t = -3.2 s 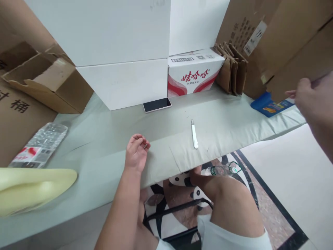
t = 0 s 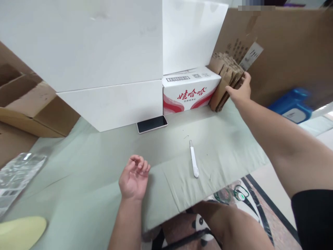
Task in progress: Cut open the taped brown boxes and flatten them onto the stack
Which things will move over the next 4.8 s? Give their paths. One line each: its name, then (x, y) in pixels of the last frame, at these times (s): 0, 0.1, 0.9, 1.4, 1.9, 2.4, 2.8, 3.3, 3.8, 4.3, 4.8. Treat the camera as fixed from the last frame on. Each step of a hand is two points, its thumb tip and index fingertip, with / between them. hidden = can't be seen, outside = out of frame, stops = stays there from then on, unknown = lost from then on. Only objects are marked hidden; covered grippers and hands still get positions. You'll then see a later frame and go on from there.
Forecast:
stack of flattened brown boxes: hidden (225, 80) (227, 94) (227, 94) (227, 94) (227, 94) (227, 94) (227, 94) (227, 94) hidden hidden
small taped brown box: (39, 111) (39, 111) (34, 118) (45, 135) (120, 218) (139, 177) (145, 190) (137, 182) (159, 169) (151, 176) (153, 170)
left hand: (135, 162)/(137, 161) (128, 168)/(132, 166) (41, 224)/(46, 221) outside (48, 208)/(68, 186) (87, 182)/(93, 177) (109, 181)/(109, 167) (89, 183)/(99, 170) (137, 182)/(146, 190) (127, 192)/(132, 168) (135, 183)/(140, 169)

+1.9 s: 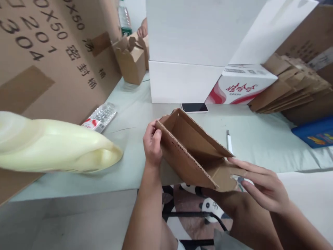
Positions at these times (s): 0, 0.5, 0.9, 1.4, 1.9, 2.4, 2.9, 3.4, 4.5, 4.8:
small taped brown box: (194, 153) (197, 136) (201, 146) (187, 143) (208, 137) (203, 139) (200, 138) (204, 136) stops
white utility knife: (229, 142) (229, 142) (229, 142) (229, 142) (229, 142) (229, 142) (234, 141) (286, 179) (265, 170) (267, 170)
left hand: (158, 128)/(164, 121) (172, 123)/(170, 124) (187, 128)/(184, 120) (169, 126)/(172, 121) (195, 139)/(192, 151) (198, 139)/(195, 127) (198, 138)/(198, 131) (206, 138)/(205, 131) stops
right hand: (241, 180)/(228, 175) (223, 152)/(234, 140) (235, 167)/(229, 152) (232, 150)/(214, 145) (239, 162)/(234, 145) (233, 165)/(222, 149) (234, 148)/(230, 138) (274, 176)/(265, 176) (252, 163)/(242, 163) (256, 164)/(244, 163)

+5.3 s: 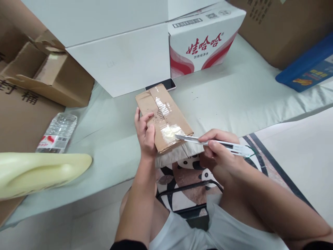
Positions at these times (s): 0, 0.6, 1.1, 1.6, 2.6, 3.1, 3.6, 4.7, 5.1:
small taped brown box: (164, 119) (164, 115) (147, 118) (162, 114) (174, 116) (173, 120) (152, 115) (180, 114) (180, 121)
white utility knife: (216, 144) (204, 117) (202, 118) (211, 139) (211, 140) (218, 138) (204, 118) hidden hidden
left hand: (150, 124)/(153, 115) (171, 144)/(162, 117) (153, 132)/(145, 117) (162, 136)/(158, 118) (169, 139)/(163, 117) (171, 142)/(160, 115) (122, 126)/(129, 111) (147, 127)/(149, 126) (148, 136)/(150, 138)
right hand: (205, 141)/(197, 144) (203, 129)/(203, 112) (201, 127)/(199, 113) (204, 135)/(197, 135) (199, 135)/(195, 139) (214, 131)/(210, 136) (204, 129)/(201, 114) (190, 132)/(196, 114) unknown

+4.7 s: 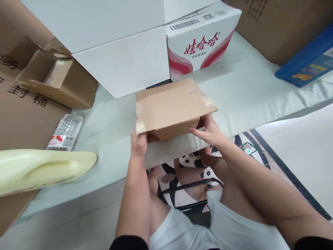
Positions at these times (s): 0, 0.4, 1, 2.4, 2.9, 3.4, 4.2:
small taped brown box: (174, 110) (176, 116) (157, 123) (248, 20) (233, 29) (234, 35) (234, 35)
small taped brown box: (60, 81) (60, 81) (60, 81) (60, 81) (60, 81) (60, 81) (143, 145)
left hand: (146, 125)/(149, 123) (148, 133)/(150, 135) (114, 124)/(130, 127) (130, 117)/(139, 115) (116, 126)/(123, 122) (75, 140)/(87, 136) (84, 141)/(76, 130)

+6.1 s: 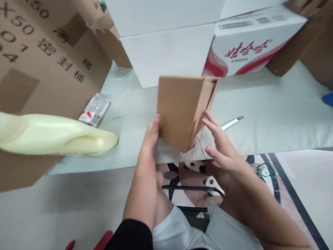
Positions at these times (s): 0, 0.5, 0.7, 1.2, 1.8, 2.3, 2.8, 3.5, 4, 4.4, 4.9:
small taped brown box: (185, 113) (193, 114) (193, 116) (196, 115) (200, 115) (199, 114) (198, 116) (186, 110) (198, 113) (213, 111) (209, 110)
white utility knife: (231, 124) (231, 124) (231, 124) (236, 124) (240, 154) (236, 152) (282, 162) (226, 123) stops
right hand: (203, 150)/(197, 123) (210, 137)/(205, 133) (213, 135)/(208, 128) (235, 127)/(234, 126) (228, 151)/(232, 151) (227, 148)/(225, 147) (276, 155)/(273, 154) (205, 143)/(202, 126) (217, 133)/(232, 109) (219, 131)/(244, 108) (221, 129)/(246, 110)

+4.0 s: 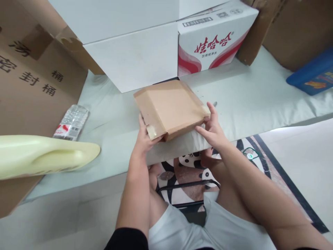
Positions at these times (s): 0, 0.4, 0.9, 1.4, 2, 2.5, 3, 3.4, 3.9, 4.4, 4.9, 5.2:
small taped brown box: (172, 110) (185, 106) (181, 106) (180, 110) (170, 137) (159, 119) (322, 23) outside (269, 33) (269, 33) hidden hidden
small taped brown box: (82, 51) (82, 51) (82, 51) (82, 51) (82, 51) (82, 51) (82, 51) (82, 51) (82, 51) (82, 51) (74, 54) (65, 66)
left hand: (164, 136)/(157, 124) (159, 124)/(154, 127) (157, 125)/(140, 110) (150, 124)/(151, 113) unknown
right hand: (194, 126)/(205, 102) (197, 124)/(215, 99) (198, 122)/(218, 100) (209, 113)/(206, 114) (209, 119)/(208, 121) (207, 120)/(204, 121) (272, 112)/(285, 121) (300, 83)/(295, 85) (243, 74)/(252, 66) (147, 101)/(141, 98) (72, 60)/(71, 58) (70, 71)/(69, 72)

